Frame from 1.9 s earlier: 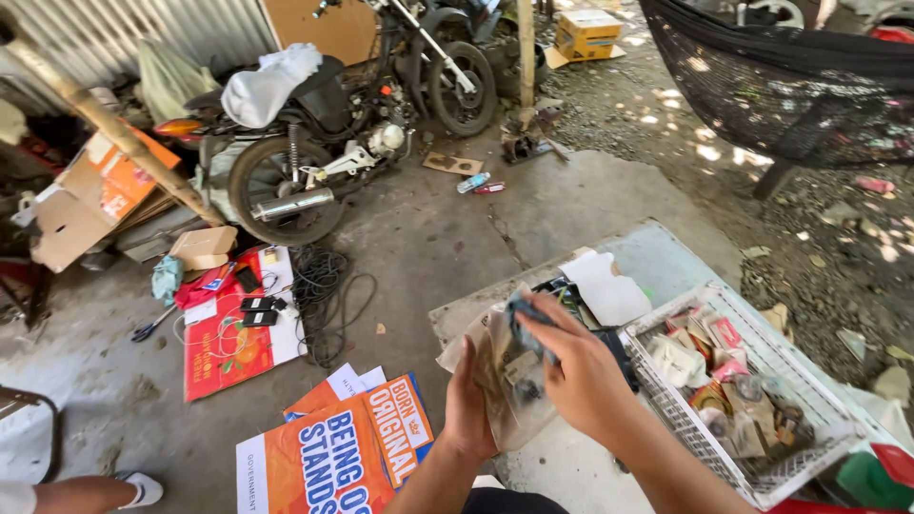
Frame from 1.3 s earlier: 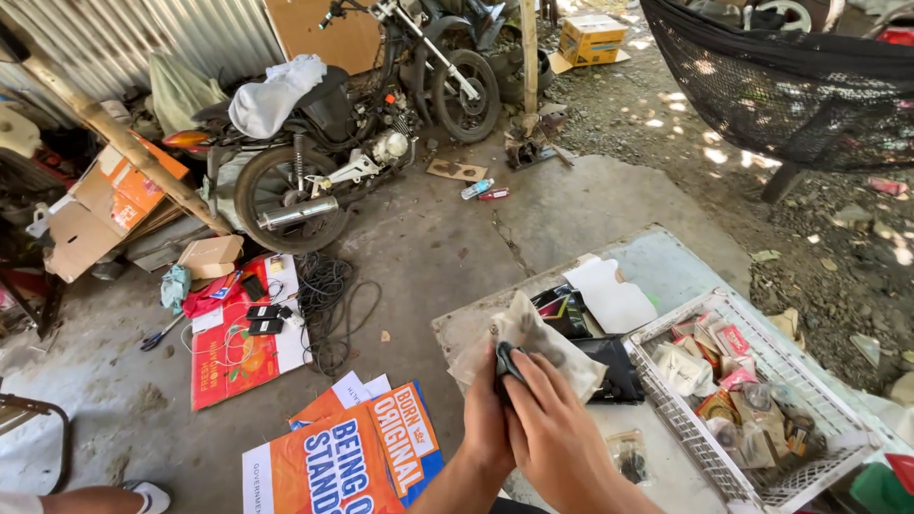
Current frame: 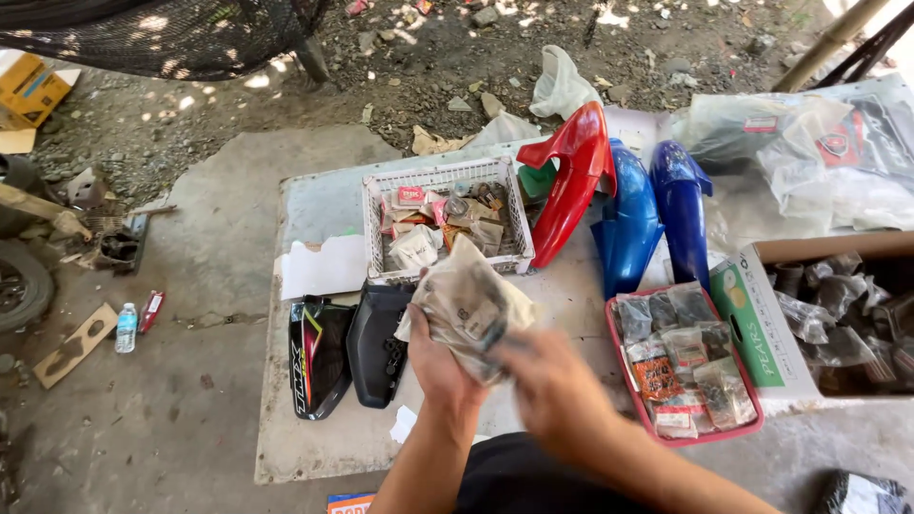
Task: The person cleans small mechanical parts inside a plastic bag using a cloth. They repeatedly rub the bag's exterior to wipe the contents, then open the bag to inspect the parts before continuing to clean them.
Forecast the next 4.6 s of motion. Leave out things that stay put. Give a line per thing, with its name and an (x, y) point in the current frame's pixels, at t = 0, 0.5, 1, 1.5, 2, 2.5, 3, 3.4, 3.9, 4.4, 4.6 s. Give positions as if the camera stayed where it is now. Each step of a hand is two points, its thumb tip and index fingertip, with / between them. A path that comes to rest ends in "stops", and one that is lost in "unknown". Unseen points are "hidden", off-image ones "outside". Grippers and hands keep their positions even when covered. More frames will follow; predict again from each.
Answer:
translucent plastic bag of small parts: (471, 304) (507, 302) (471, 315) (455, 352) (394, 459) (360, 490) (364, 500) (369, 497) (390, 473) (378, 484) (390, 480)
dark blue-grey cloth: (498, 340) (498, 364) (509, 372) (468, 322) (384, 428) (328, 459) (332, 485) (336, 487) (349, 431) (380, 468) (360, 423)
left hand: (414, 304)/(436, 268) (470, 308)/(500, 299) (433, 315)/(459, 290) (468, 369)/(463, 333) (405, 480)/(404, 461) (384, 509)/(355, 483) (385, 509)/(361, 491) (393, 509)/(370, 491) (412, 503)/(392, 482) (407, 506)/(386, 486) (413, 513)/(368, 483)
right hand: (527, 369)/(497, 339) (517, 396)/(486, 368) (531, 376)/(513, 366) (494, 344)/(467, 329) (410, 433)/(376, 449) (363, 456)/(319, 476) (358, 468)/(314, 493) (376, 481)/(332, 511) (385, 434)/(341, 457) (416, 436)/(375, 454) (403, 413)/(362, 430)

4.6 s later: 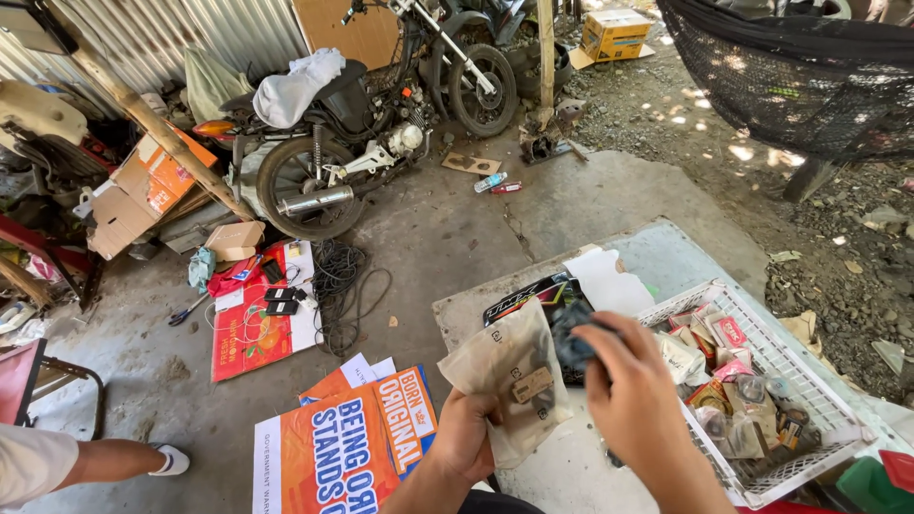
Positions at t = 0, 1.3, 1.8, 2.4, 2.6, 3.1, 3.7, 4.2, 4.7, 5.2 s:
translucent plastic bag of small parts: (510, 383) (504, 378) (495, 376) (489, 377) (488, 377) (490, 370) (501, 388) (504, 402) (573, 368) (656, 432)
dark blue-grey cloth: (574, 336) (550, 352) (519, 372) (507, 366) (512, 361) (493, 374) (518, 337) (510, 351) (572, 394) (658, 470)
left hand: (493, 409)/(502, 366) (493, 409)/(509, 349) (488, 406)/(499, 359) (485, 404)/(496, 362) (482, 406)/(492, 359) (485, 407)/(494, 364) (493, 424)/(501, 330) (498, 417)/(510, 334) (546, 413)/(573, 368) (651, 416)/(677, 444)
right hand: (590, 369)/(571, 339) (567, 382)/(552, 353) (549, 395)/(527, 366) (532, 391)/(513, 364) (537, 385)/(518, 357) (521, 397)/(498, 368) (531, 368)/(515, 334) (534, 383)/(516, 345) (595, 440)/(586, 395) (644, 503)/(668, 469)

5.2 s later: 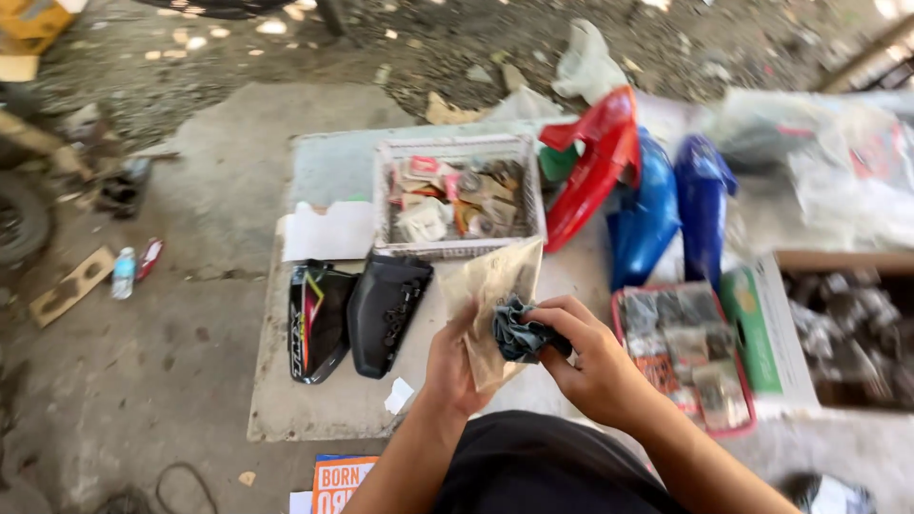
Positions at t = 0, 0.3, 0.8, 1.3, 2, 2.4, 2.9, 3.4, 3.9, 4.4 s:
translucent plastic bag of small parts: (488, 307) (523, 322) (557, 319) (578, 323) (560, 342) (540, 325) (532, 316) (590, 285) (585, 302) (588, 313)
dark blue-grey cloth: (520, 330) (558, 307) (610, 306) (620, 309) (593, 296) (593, 297) (599, 328) (568, 346) (645, 277) (611, 299)
left hand: (475, 305)/(503, 294) (493, 300)/(540, 294) (536, 296)/(563, 290) (549, 311)/(580, 296) (526, 338)/(547, 313) (511, 314)/(530, 301) (488, 291)/(512, 288) (546, 304)/(552, 305) (579, 343)/(574, 296) (582, 355)/(588, 298)
right hand: (541, 355)/(522, 322) (567, 332)/(561, 301) (618, 329)/(610, 303) (640, 331)/(620, 308) (601, 318)/(576, 289) (618, 304)/(581, 284) (613, 328)/(590, 317) (585, 356)/(561, 340) (647, 292)/(628, 269) (620, 310)/(596, 290)

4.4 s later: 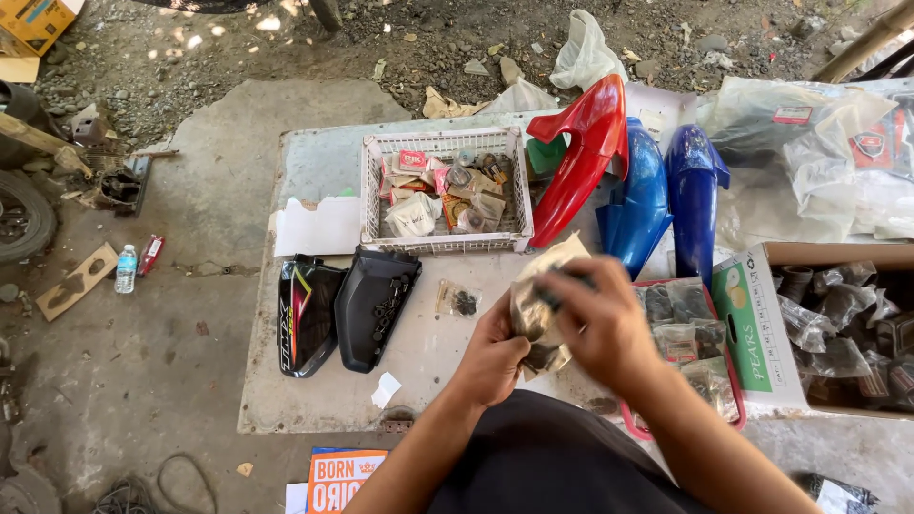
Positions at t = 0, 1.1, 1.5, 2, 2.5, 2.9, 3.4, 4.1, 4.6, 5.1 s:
translucent plastic bag of small parts: (540, 304) (500, 270) (496, 274) (508, 295) (529, 330) (529, 331) (533, 296) (517, 303) (511, 298) (525, 300)
dark blue-grey cloth: (554, 290) (555, 319) (598, 288) (594, 293) (545, 279) (546, 275) (510, 313) (591, 294) (584, 285) (582, 259)
left hand: (533, 347)/(540, 289) (482, 290)/(514, 279) (485, 292)/(517, 279) (514, 324)/(501, 293) (522, 366)/(520, 296) (518, 366)/(520, 300) (511, 352)/(510, 298) (450, 290)/(505, 273) (471, 289)/(523, 271) (493, 295)/(541, 286)
right hand: (564, 302)/(539, 280) (570, 321)/(542, 311) (610, 289)/(589, 271) (601, 298)/(581, 278) (552, 296)/(529, 272) (553, 288)/(533, 264) (525, 320)/(504, 297) (600, 272)/(582, 263) (595, 274)/(584, 253) (579, 286)/(566, 247)

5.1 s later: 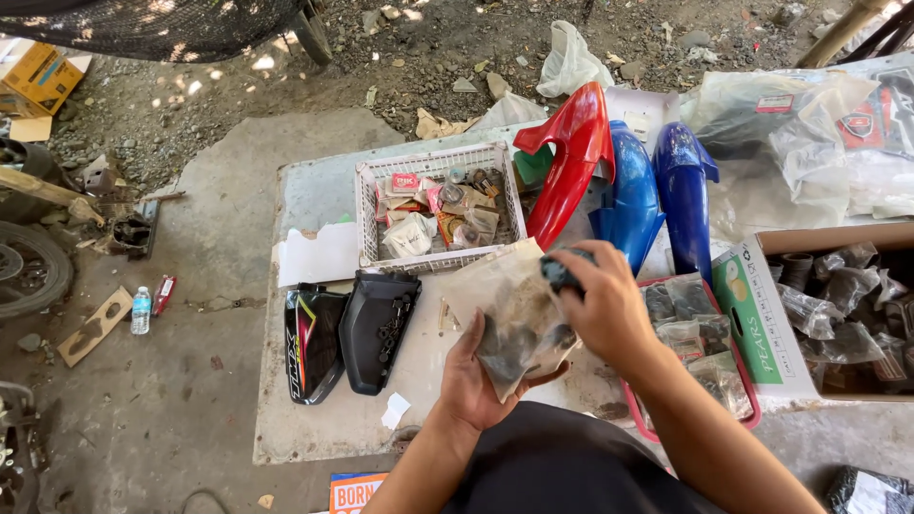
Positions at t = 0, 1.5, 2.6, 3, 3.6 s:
translucent plastic bag of small parts: (511, 314) (483, 298) (498, 340) (509, 344) (590, 337)
dark blue-grey cloth: (563, 270) (502, 347) (539, 277) (536, 274) (638, 383)
left hand: (479, 312)/(526, 299) (443, 303)/(487, 298) (504, 373)/(493, 279) (490, 384)/(524, 332) (569, 335)/(578, 336)
right hand: (562, 296)/(546, 259) (517, 351)/(491, 345) (549, 285)/(523, 283) (553, 294)/(522, 276) (629, 357)/(623, 361)

